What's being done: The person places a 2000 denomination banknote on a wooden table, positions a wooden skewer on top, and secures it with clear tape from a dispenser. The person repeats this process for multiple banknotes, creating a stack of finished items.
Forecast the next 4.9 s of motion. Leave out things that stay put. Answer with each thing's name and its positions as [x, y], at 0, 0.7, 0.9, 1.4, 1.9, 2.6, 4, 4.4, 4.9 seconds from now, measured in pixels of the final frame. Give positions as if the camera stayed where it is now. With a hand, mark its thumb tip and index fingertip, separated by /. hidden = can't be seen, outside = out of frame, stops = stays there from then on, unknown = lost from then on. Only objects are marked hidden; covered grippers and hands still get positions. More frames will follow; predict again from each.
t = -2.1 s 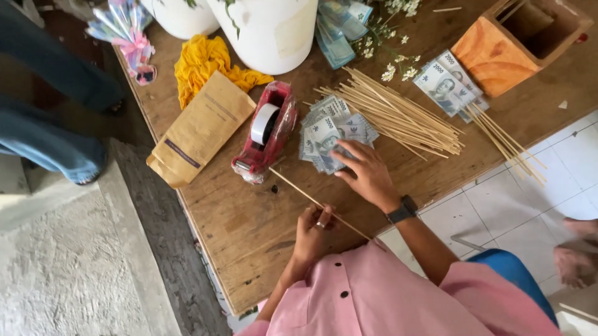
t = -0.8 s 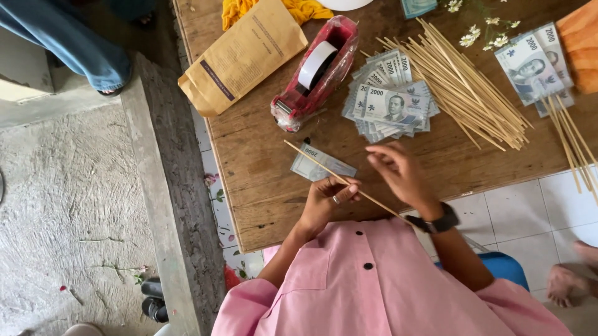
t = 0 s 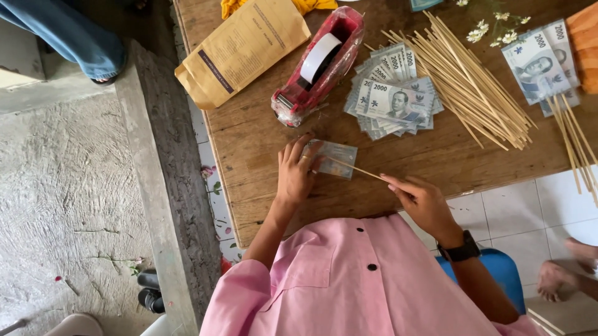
piece of clear tape: hidden hidden hidden hidden hidden [272, 115] [311, 155] [314, 159] [317, 159]
left hand: [323, 157]/[320, 145] [311, 155]/[309, 143] [311, 154]/[309, 142] [312, 154]/[310, 142] [289, 62]/[293, 85] [271, 125]/[278, 118] [305, 162]/[309, 150] stops
right hand: [389, 187]/[379, 175] [344, 163]/[341, 160] [345, 161]/[341, 159] [346, 162]/[341, 161] [344, 161]/[335, 157] [345, 164]/[337, 160] [340, 163]/[336, 164] stops

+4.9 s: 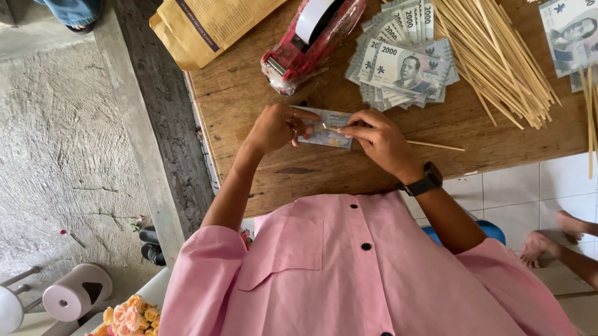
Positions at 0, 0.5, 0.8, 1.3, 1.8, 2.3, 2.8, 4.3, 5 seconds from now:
piece of clear tape: [321, 125] [303, 122] hidden hidden hidden hidden hidden hidden hidden
left hand: [307, 130]/[317, 116] [306, 125]/[303, 112] [308, 122]/[303, 109] [306, 117]/[299, 120] [306, 115]/[295, 118] [299, 121]/[290, 115] [306, 114]/[292, 113] [272, 74]/[246, 62] [288, 99]/[242, 52]

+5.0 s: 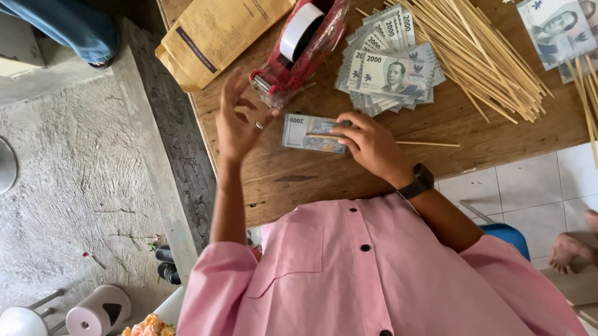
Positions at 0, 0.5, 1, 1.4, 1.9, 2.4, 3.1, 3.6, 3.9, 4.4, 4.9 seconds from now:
2000 rupiah banknote: [315, 133] [312, 132] [316, 131] [306, 132] [306, 127] [306, 124] [302, 128] [305, 127] [306, 126] [307, 126] [300, 128]
wooden skewer: [382, 140] [384, 139] [386, 141] [379, 140] [377, 137] [377, 136] [375, 140] [376, 138] [376, 137] [374, 139] [370, 136]
left hand: [281, 110]/[236, 71] [308, 135]/[303, 123] [310, 137]/[304, 123] [274, 39]/[275, 64] [258, 93]/[255, 84] [256, 115]/[253, 94] [305, 138]/[293, 109] [304, 128]/[290, 124] [302, 128]/[294, 128] [301, 128]/[289, 129] [299, 132]/[292, 130]
right hand: [338, 137]/[333, 133] [336, 137]/[333, 134] [339, 131]/[334, 133] [331, 129]/[328, 128] [331, 128]/[328, 127] [330, 129]/[326, 127] [327, 131]/[324, 130] [326, 130]/[323, 129] [326, 128]/[324, 129] [325, 129]/[320, 130] [322, 132]/[319, 124]

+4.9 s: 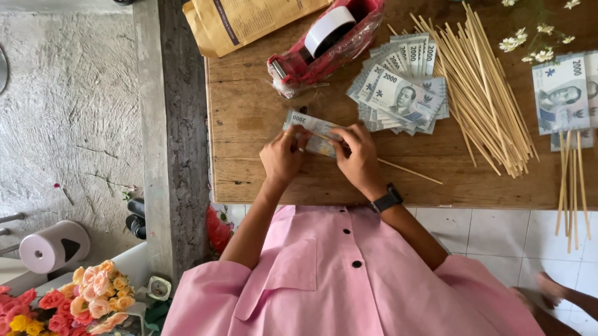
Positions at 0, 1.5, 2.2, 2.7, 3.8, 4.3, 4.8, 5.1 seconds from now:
2000 rupiah banknote: [314, 133] [302, 142] stops
wooden skewer: [376, 158] [373, 168] [371, 166] [368, 164] hidden hidden [358, 165] [358, 165]
left hand: [308, 134]/[302, 130] [296, 48]/[300, 57] [269, 94]/[269, 88] [291, 137]/[289, 124] [245, 124]/[249, 128] [177, 158]/[185, 156] [214, 149]/[222, 149] [214, 157]/[221, 156]
right hand: [331, 141]/[331, 132] [378, 160]/[373, 150] [367, 163]/[359, 158] [364, 151]/[359, 140] [266, 106]/[266, 117] [269, 108]/[279, 110] [258, 80]/[264, 79] [280, 107]/[279, 101]

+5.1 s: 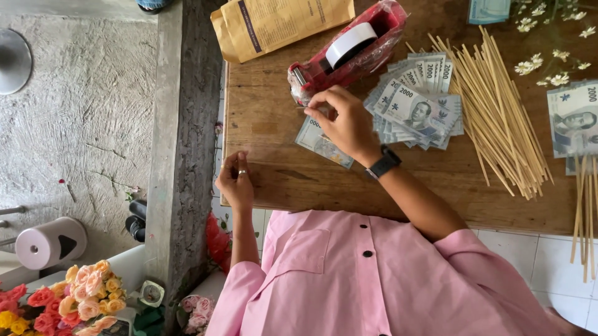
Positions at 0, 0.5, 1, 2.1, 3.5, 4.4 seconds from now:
wooden skewer: [381, 170] [381, 170] [381, 170] [381, 170] [398, 174] [386, 168]
strip of clear tape: hidden hidden [333, 92] [369, 134] [388, 157] [348, 149]
left hand: [240, 155]/[246, 154] [248, 155]/[253, 154] [255, 154]/[260, 154] [315, 154]/[311, 135] [365, 156]/[365, 152] [347, 157]/[343, 152]
right hand: [311, 110]/[311, 105] [300, 98]/[320, 99] [339, 90]/[347, 87] [380, 128]/[380, 129] [404, 149]/[408, 149] [352, 139]/[352, 137]

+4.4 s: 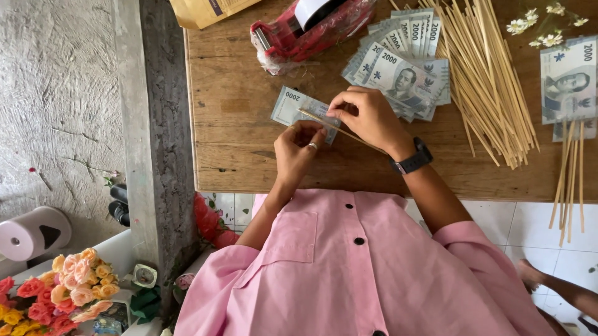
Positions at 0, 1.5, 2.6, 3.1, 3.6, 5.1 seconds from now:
red tape dispenser: [313, 26] [313, 26] [313, 26] [313, 26] [313, 26] [324, 9]
left hand: [325, 131]/[321, 126] [321, 133]/[319, 132] [326, 136]/[312, 133] [293, 127]/[292, 125] [292, 11]/[285, 26] [302, 99]/[303, 84]
right hand: [329, 112]/[329, 109] [331, 110]/[334, 109] [334, 117]/[335, 112] [334, 111]/[340, 101] [362, 79]/[367, 54] [380, 37]/outside

